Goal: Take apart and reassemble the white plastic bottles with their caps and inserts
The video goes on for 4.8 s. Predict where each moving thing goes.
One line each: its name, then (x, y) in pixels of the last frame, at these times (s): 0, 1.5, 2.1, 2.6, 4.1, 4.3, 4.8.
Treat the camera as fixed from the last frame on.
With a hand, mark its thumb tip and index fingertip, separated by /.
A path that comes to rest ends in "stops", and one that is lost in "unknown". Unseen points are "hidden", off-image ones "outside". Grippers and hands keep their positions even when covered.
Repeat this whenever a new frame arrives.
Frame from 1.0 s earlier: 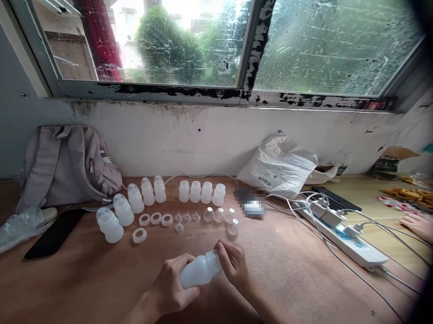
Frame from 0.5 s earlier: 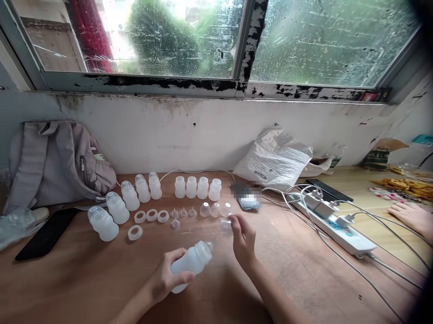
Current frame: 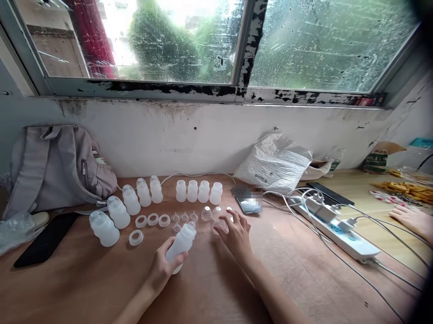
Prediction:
white plastic baby bottle: (180, 247) (167, 267) (173, 244) (174, 245) (167, 233) (170, 233) (167, 213)
white plastic screw ring: (189, 231) (183, 243) (181, 229) (183, 232) (193, 241) stops
clear silicone nipple: (192, 225) (189, 236) (185, 223) (189, 226) (193, 236) (192, 242) (192, 242)
left hand: (187, 253)/(185, 249) (163, 251)/(187, 273) (179, 250)/(177, 234) (181, 254)/(180, 242) (166, 234)/(169, 222) (169, 235)/(170, 224) (162, 229)/(157, 217)
right hand: (218, 225)/(220, 219) (173, 246)/(181, 238) (180, 228)/(183, 223) (188, 234)/(181, 224) (196, 233)/(196, 233) (187, 225)/(186, 222) (173, 202)/(174, 203)

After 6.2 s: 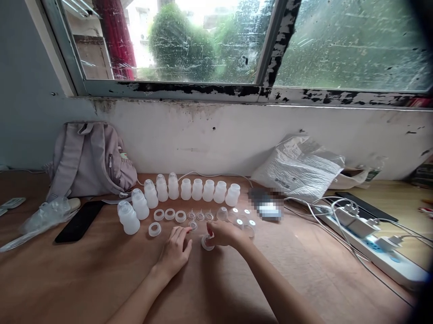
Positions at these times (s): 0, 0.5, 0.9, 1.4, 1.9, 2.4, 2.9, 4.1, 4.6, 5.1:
white plastic screw ring: (208, 242) (199, 242) (193, 239) (190, 238) (185, 237) (174, 227) stops
clear silicone nipple: (209, 238) (200, 240) (194, 237) (192, 237) (188, 234) (204, 226) stops
left hand: (190, 241)/(194, 230) (201, 249)/(200, 235) (197, 243)/(194, 235) (198, 244)/(193, 232) (188, 240)/(187, 231) (175, 232)/(172, 223) (176, 227)/(164, 209) (175, 229)/(172, 217) (176, 228)/(172, 215) (179, 184)/(176, 173)
right hand: (210, 243)/(210, 236) (208, 237)/(204, 242) (201, 237)/(198, 235) (195, 238)/(200, 236) (192, 228)/(196, 227) (206, 228)/(206, 223) (206, 227)/(203, 220) (204, 227)/(203, 220) (204, 226)/(203, 220) (212, 211)/(212, 205)

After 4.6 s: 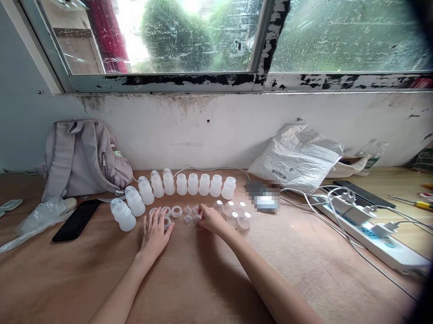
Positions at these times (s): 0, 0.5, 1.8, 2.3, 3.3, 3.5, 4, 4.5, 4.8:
white plastic baby bottle: (168, 184) (171, 184) (189, 205) (200, 207) (244, 178) (236, 185) (197, 212) (193, 204) (187, 201)
clear plastic bottle cap: (167, 173) hidden (172, 187) (184, 190) (222, 218) (225, 220) stops
white plastic screw ring: hidden hidden (177, 192) (189, 197) (245, 158) (231, 166) (187, 192) (182, 188) (176, 187)
clear silicone nipple: hidden hidden hidden hidden (244, 149) (228, 158) (182, 183) (176, 183) (170, 181)
left hand: (172, 223)/(168, 211) (174, 180)/(169, 168) (169, 175)/(175, 182) (181, 175)/(185, 184) (224, 221)/(223, 207) (218, 202)/(216, 191) (195, 188)/(198, 192) (193, 185)/(190, 184) (183, 181)/(180, 181)
right hand: (200, 220)/(199, 214) (205, 205)/(205, 200) (192, 220)/(195, 209) (204, 226)/(201, 218) (242, 170)/(237, 178) (232, 182)/(227, 185) (194, 207)/(189, 214) (198, 212)/(196, 206) (203, 214)/(206, 215)

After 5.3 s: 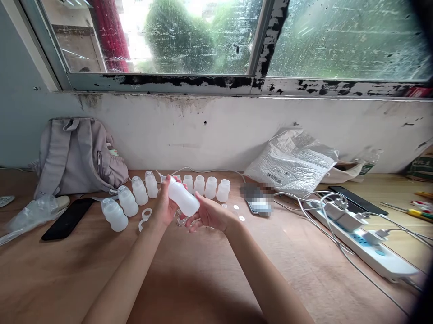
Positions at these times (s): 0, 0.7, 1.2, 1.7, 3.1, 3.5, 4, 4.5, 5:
white plastic baby bottle: (184, 200) (188, 194) (199, 187) (201, 188) (203, 200) (187, 208) (163, 187) (165, 185) (165, 183)
white plastic screw ring: (168, 184) (170, 188) (179, 182) (162, 184) (202, 250) (202, 250) (202, 250) (201, 255) (199, 254)
clear silicone nipple: (162, 178) hidden hidden (159, 183) (203, 248) (203, 248) (203, 248) (201, 253) (200, 252)
left hand: (169, 176)/(176, 179) (172, 179)/(182, 182) (181, 184)/(183, 183) (171, 178)/(170, 178) (188, 199)/(186, 185) (179, 197)/(178, 179) (165, 186)/(165, 179) (165, 185)/(168, 178) (168, 186)/(170, 175)
right hand: (197, 194)/(182, 205) (192, 203)/(194, 189) (202, 197)/(204, 182) (203, 199)/(204, 183) (202, 192)/(191, 203) (183, 204)/(175, 215) (210, 231)/(209, 235) (203, 246)/(202, 243) (202, 255)/(202, 253)

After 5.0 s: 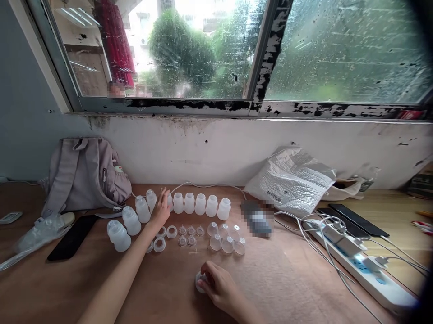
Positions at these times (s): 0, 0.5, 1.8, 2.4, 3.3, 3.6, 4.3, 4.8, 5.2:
white plastic screw ring: (201, 283) (193, 272) (183, 264) (171, 245) stops
clear silicone nipple: (202, 280) (194, 271) (186, 262) (193, 255) (199, 243) stops
left hand: (170, 205)/(173, 194) (196, 293)/(197, 266) (182, 269)/(189, 252) (173, 250)/(173, 235) (167, 249)/(166, 252) (166, 249)/(166, 251) (167, 248)/(168, 249) (158, 212)/(160, 202) (157, 191)/(157, 191)
right hand: (203, 281)/(204, 279) (199, 267)/(199, 272) (195, 264)/(191, 262) (197, 256)/(199, 259) (201, 242)/(201, 238) (201, 239)/(200, 239) (200, 239)/(203, 235) (201, 250)/(200, 244) (207, 256)/(206, 251)

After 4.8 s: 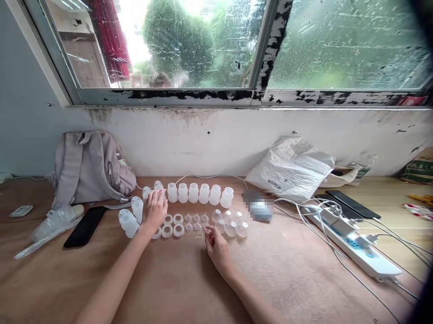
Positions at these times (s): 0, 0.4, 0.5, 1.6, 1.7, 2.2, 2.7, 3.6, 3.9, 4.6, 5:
white plastic baby bottle: (159, 192) (162, 197) (163, 197) (177, 214) (174, 214) (203, 247) (207, 253) (191, 251) (194, 252) (208, 266) (208, 266)
clear plastic bottle cap: (158, 184) hidden hidden (167, 227) (166, 227) (216, 237) (222, 237) stops
white plastic screw ring: (156, 233) (156, 233) (156, 233) (147, 257) (150, 251) (156, 234) stops
left hand: (166, 201)/(167, 192) (163, 182)/(163, 182) (163, 182)/(163, 182) (148, 259)/(145, 251) (150, 254)/(148, 245) (160, 232)/(156, 222) (210, 269)/(206, 239) (190, 242)/(201, 241) (193, 244)/(204, 242) (218, 278)/(220, 265) (215, 287)/(216, 274)
right hand: (208, 235)/(206, 229) (214, 239)/(212, 235) (214, 238)/(213, 235) (169, 238)/(161, 227) (170, 235)/(162, 225) (211, 239)/(213, 227) (216, 236)/(218, 237) (217, 235)/(224, 233) (215, 240)/(224, 236) (212, 247)/(214, 245) (209, 249)/(218, 258)

